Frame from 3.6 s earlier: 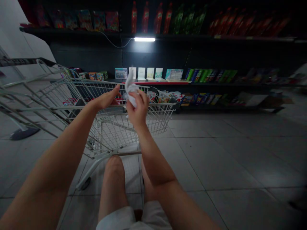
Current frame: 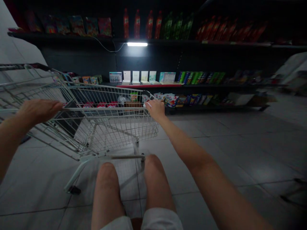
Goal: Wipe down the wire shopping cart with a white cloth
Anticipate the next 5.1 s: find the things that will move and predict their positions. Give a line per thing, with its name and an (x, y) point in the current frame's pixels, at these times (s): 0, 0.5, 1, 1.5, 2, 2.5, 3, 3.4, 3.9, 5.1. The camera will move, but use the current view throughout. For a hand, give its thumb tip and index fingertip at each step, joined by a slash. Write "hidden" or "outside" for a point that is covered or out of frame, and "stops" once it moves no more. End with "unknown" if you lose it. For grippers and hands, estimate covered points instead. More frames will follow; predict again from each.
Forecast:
wire shopping cart: (87, 121) (87, 119) (82, 118) (83, 115) (83, 119) (80, 120) (78, 121) (74, 120) (81, 121) (90, 121)
white cloth: (147, 105) (124, 135) (125, 137) (125, 139) (142, 128) (139, 152) (145, 146) (160, 110) (151, 120) (148, 109)
right hand: (145, 103)/(146, 106) (127, 137)/(121, 140) unknown

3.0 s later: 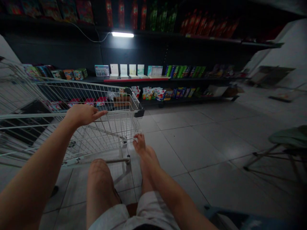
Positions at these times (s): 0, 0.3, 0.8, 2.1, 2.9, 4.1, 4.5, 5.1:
wire shopping cart: (61, 119) (57, 118) (66, 119) (75, 117) (75, 115) (92, 111) (101, 112) (103, 113)
white cloth: (136, 139) (147, 103) (140, 114) (136, 103) (128, 112) (103, 125) (108, 125) (114, 125)
left hand: (106, 114)/(96, 117) (115, 113)/(105, 113) (138, 116)/(128, 113) (140, 117)/(127, 118) (106, 112)/(96, 123) (94, 135)/(86, 133) (95, 133)/(84, 136) (96, 132)/(85, 136)
right hand: (136, 140)/(134, 137) (147, 106)/(144, 103) (129, 113)/(131, 112) (132, 100)/(128, 100) (121, 105)/(123, 108) (97, 125)/(100, 119) unknown

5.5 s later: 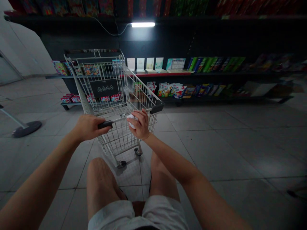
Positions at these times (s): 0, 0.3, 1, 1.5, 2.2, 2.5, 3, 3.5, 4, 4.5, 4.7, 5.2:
wire shopping cart: (115, 107) (115, 106) (114, 105) (116, 102) (104, 108) (100, 112) (100, 109) (112, 108) (125, 104) (132, 105) (134, 103) (134, 106)
white cloth: (131, 121) (131, 121) (149, 102) (154, 96) (138, 109) (124, 120) (107, 133) (137, 95) (146, 110) (130, 149) (130, 122) (127, 155)
left hand: (110, 127)/(98, 130) (110, 127)/(100, 129) (113, 127)/(102, 130) (116, 126)/(105, 128) (82, 131)/(78, 129) (58, 133)/(58, 125) (93, 120)/(94, 112) (124, 139)/(111, 135) (123, 129)/(110, 132) (121, 121)/(110, 128) (119, 117)/(107, 126) (119, 116)/(108, 127)
right hand: (128, 124)/(126, 120) (129, 129)/(126, 124) (152, 107)/(149, 99) (156, 94)/(152, 90) (138, 108)/(138, 110) (122, 118)/(125, 117) (103, 137)/(102, 127) (133, 94)/(133, 90) (138, 113)/(141, 104) (127, 148)/(127, 143) (128, 128)/(130, 119) (127, 156)/(126, 150)

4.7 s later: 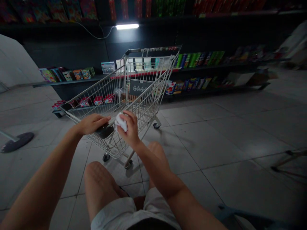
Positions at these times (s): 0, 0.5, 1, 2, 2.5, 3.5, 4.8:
wire shopping cart: (123, 103) (124, 106) (121, 107) (122, 105) (120, 104) hidden (108, 106)
white cloth: (121, 122) (124, 154) (125, 148) (127, 134) (120, 112) (154, 82) (121, 139)
left hand: (111, 118)/(100, 128) (110, 118)/(101, 128) (120, 119)/(114, 126) (114, 122)/(111, 126) (113, 125)/(108, 127) unknown
right hand: (120, 127)/(121, 119) (124, 156)/(122, 150) unknown

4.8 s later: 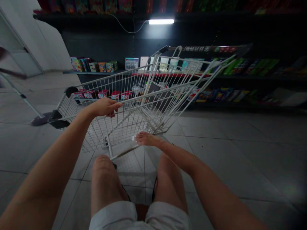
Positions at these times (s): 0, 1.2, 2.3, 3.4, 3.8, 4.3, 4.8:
wire shopping cart: (132, 102) (129, 108) (126, 106) (123, 105) (121, 106) (112, 107) (105, 104)
white cloth: (136, 139) (180, 91) (177, 112) (132, 102) (156, 90) (173, 85) (165, 85)
left hand: (122, 105)/(116, 113) (124, 106)/(117, 114) (122, 107)/(114, 115) (121, 109)/(114, 115) (115, 109)/(109, 115) (83, 107)/(85, 111) (156, 87)/(149, 92)
right hand: (136, 135)/(137, 132) (180, 95)/(179, 87) (185, 95)/(186, 88) (136, 104)/(127, 100) (156, 94)/(150, 89) (173, 92)/(165, 90) (165, 97)/(159, 96)

